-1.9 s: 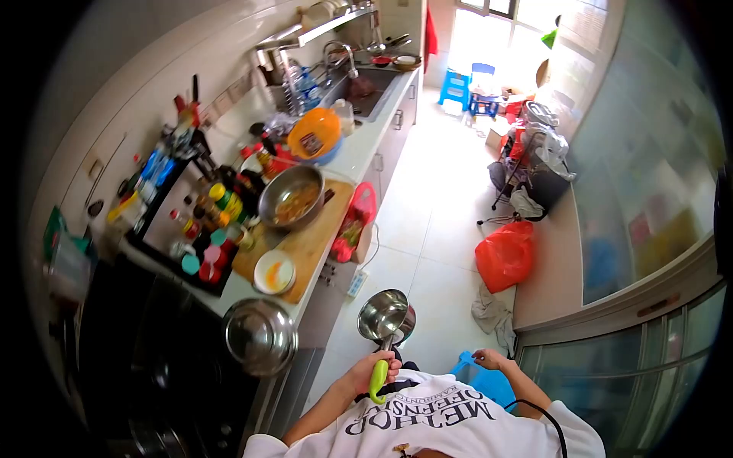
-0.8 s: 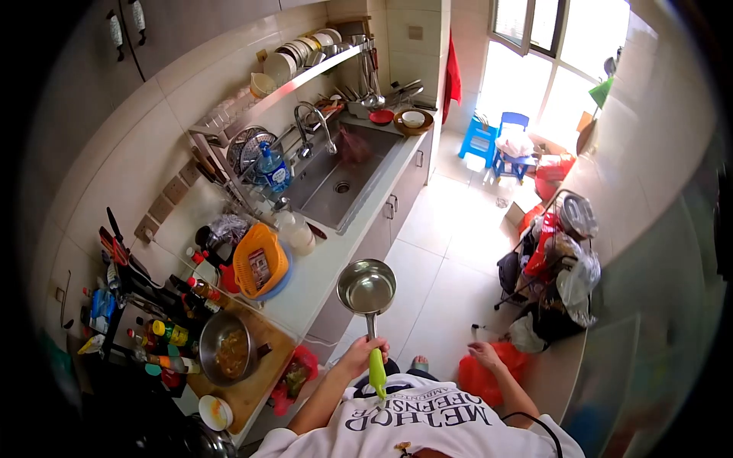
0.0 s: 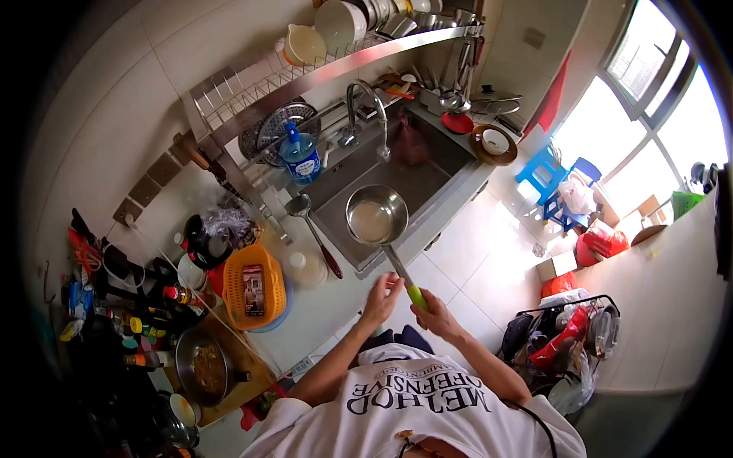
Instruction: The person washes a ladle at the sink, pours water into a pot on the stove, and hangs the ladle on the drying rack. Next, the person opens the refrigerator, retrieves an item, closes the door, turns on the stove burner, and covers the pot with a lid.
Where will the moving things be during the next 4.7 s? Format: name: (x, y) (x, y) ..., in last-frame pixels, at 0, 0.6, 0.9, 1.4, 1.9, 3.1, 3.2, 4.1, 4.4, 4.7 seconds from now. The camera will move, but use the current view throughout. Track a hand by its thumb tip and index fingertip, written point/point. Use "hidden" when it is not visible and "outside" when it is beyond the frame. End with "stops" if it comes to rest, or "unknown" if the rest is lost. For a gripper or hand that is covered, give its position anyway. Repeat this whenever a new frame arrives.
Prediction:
steel ladle with green handle: (379, 223) (348, 195) (357, 193) (367, 179) (335, 161) (339, 154) (332, 155) (344, 161) (349, 156) (333, 159)
left hand: (402, 284)/(395, 277) (325, 260)/(304, 236) (325, 257)/(301, 236) (323, 263)/(302, 241) stops
right hand: (411, 309)/(412, 295) (374, 217)/(368, 213) (358, 168)/(354, 162) (333, 130)/(339, 120) (294, 98)/(296, 89) (289, 99)/(292, 80) (287, 98)/(290, 79) (288, 112)/(289, 102) (283, 109)/(283, 92) (268, 100)/(274, 90)

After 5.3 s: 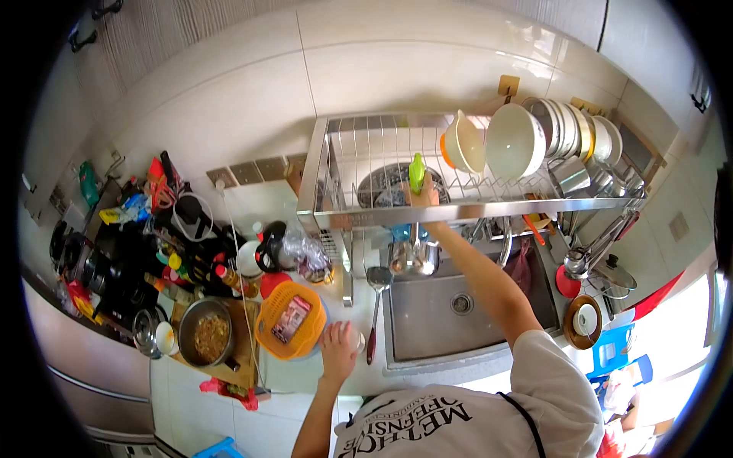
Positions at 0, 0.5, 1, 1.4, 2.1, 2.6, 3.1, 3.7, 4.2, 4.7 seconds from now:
clear plastic bottle with white cap: (352, 341) (352, 343) (283, 437) outside (96, 418) hidden hidden hidden hidden hidden
rose-gold refrigerator right door: hidden hidden (75, 347) (75, 347) (75, 347) (75, 347) (75, 347) (56, 334) hidden hidden
left hand: (356, 352)/(349, 325) (356, 353)/(348, 322) (328, 429)/(289, 402) outside/(186, 455) (112, 425)/(104, 413) unknown
right hand: (402, 186)/(417, 176) (419, 215)/(427, 195) (344, 435)/(331, 391) outside/(203, 443) (132, 436)/(116, 417) (99, 415)/(91, 403) unknown

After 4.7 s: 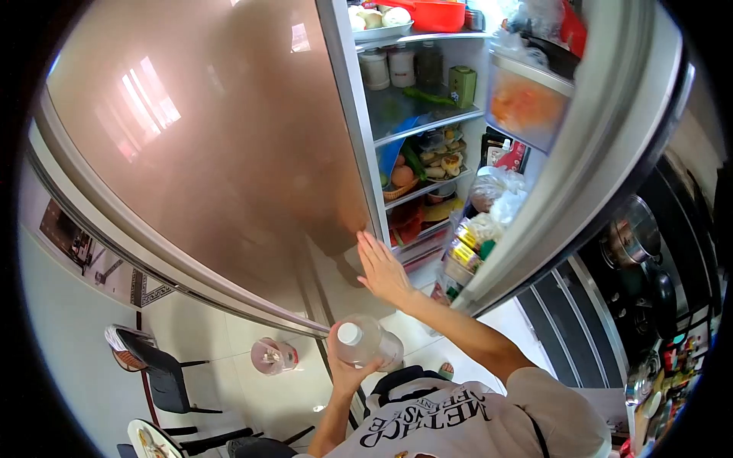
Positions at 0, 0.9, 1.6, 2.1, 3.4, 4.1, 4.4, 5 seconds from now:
clear plastic bottle with white cap: (369, 345) (382, 339) (429, 140) (370, 83) (382, 77) stops
rose-gold refrigerator right door: (555, 160) (555, 160) (612, 171) (593, 135) (603, 156) (600, 187) (587, 209) (587, 209)
left hand: (382, 361)/(344, 325) (393, 356)/(353, 316) (440, 144)/(398, 114) (382, 77)/(348, 71) (435, 123)/(406, 107) (428, 296)/(439, 305) (446, 329)/(460, 315) (469, 341)/(480, 318)
right hand: (359, 277)/(360, 242) (453, 317)/(454, 309) (569, 307)/(588, 289) (559, 301)/(577, 300) (562, 320)/(582, 299) (556, 320)/(578, 304) (514, 325)/(515, 316) (474, 331)/(477, 328)

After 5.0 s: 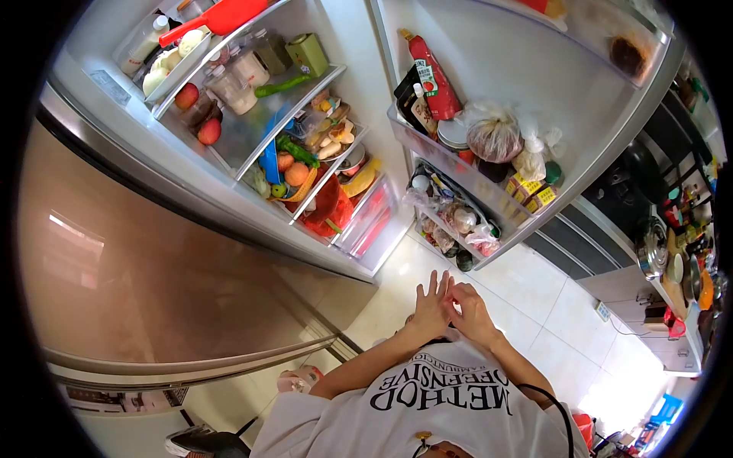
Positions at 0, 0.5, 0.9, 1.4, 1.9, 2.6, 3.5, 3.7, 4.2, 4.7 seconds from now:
rose-gold refrigerator right door: (518, 114) (518, 114) (518, 114) (521, 105) (524, 119) (535, 137) (499, 155) (395, 128) (334, 95) (346, 114)
left hand: (452, 309)/(451, 280) (453, 312)/(454, 282) (396, 320)/(388, 296) (373, 298)/(364, 274) (352, 298)/(342, 274) (367, 309)/(359, 287) (421, 335)/(422, 311) (447, 323)/(442, 286) (364, 270)/(344, 252) (353, 247)/(333, 247)
right hand: (448, 304)/(450, 299) (456, 301)/(456, 294) (538, 254)/(542, 240) (543, 226)/(561, 203) (544, 229)/(560, 206) (529, 251)/(542, 241) (493, 298)/(493, 281) (468, 302)/(462, 278) (484, 338)/(484, 323) (568, 342)/(570, 329)

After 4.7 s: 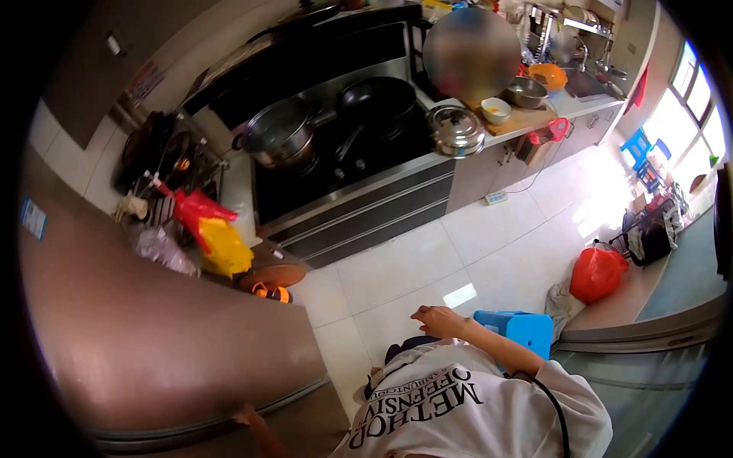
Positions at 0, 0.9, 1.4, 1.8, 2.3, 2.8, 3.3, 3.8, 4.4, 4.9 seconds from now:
left hand: (242, 399)/(236, 408) (340, 177)/(337, 168) (344, 171)/(338, 167) (342, 171)/(335, 172) (339, 172)/(332, 169) stops
right hand: (421, 329)/(413, 318) (513, 348)/(514, 346) (501, 268)/(498, 269) (504, 310)/(501, 311) stops

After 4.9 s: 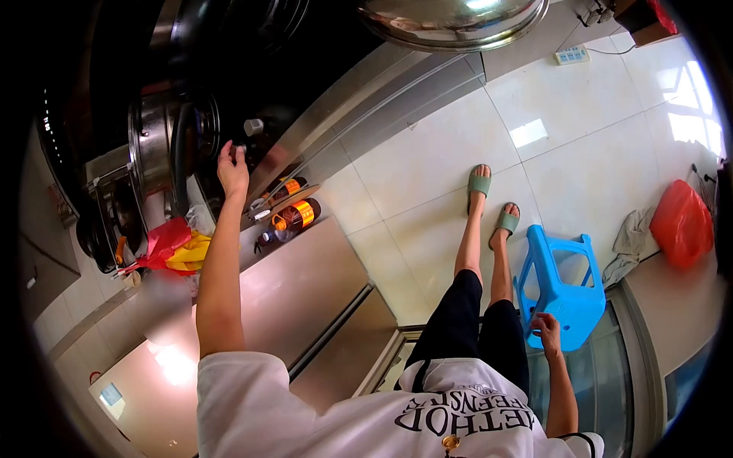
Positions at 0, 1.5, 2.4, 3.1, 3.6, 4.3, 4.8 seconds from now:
domed steel pot lid: (454, 17) (437, 3) (115, 176) (127, 159) stops
left hand: (239, 149)/(233, 141) outside (89, 189)/(81, 185) (101, 165)/(91, 159) (142, 203)/(118, 176) (667, 333)/(706, 294) unknown
right hand: (540, 318)/(537, 316) (552, 345)/(552, 337) (512, 251)/(510, 242) (483, 260)/(485, 250) (503, 286)/(507, 275) unknown

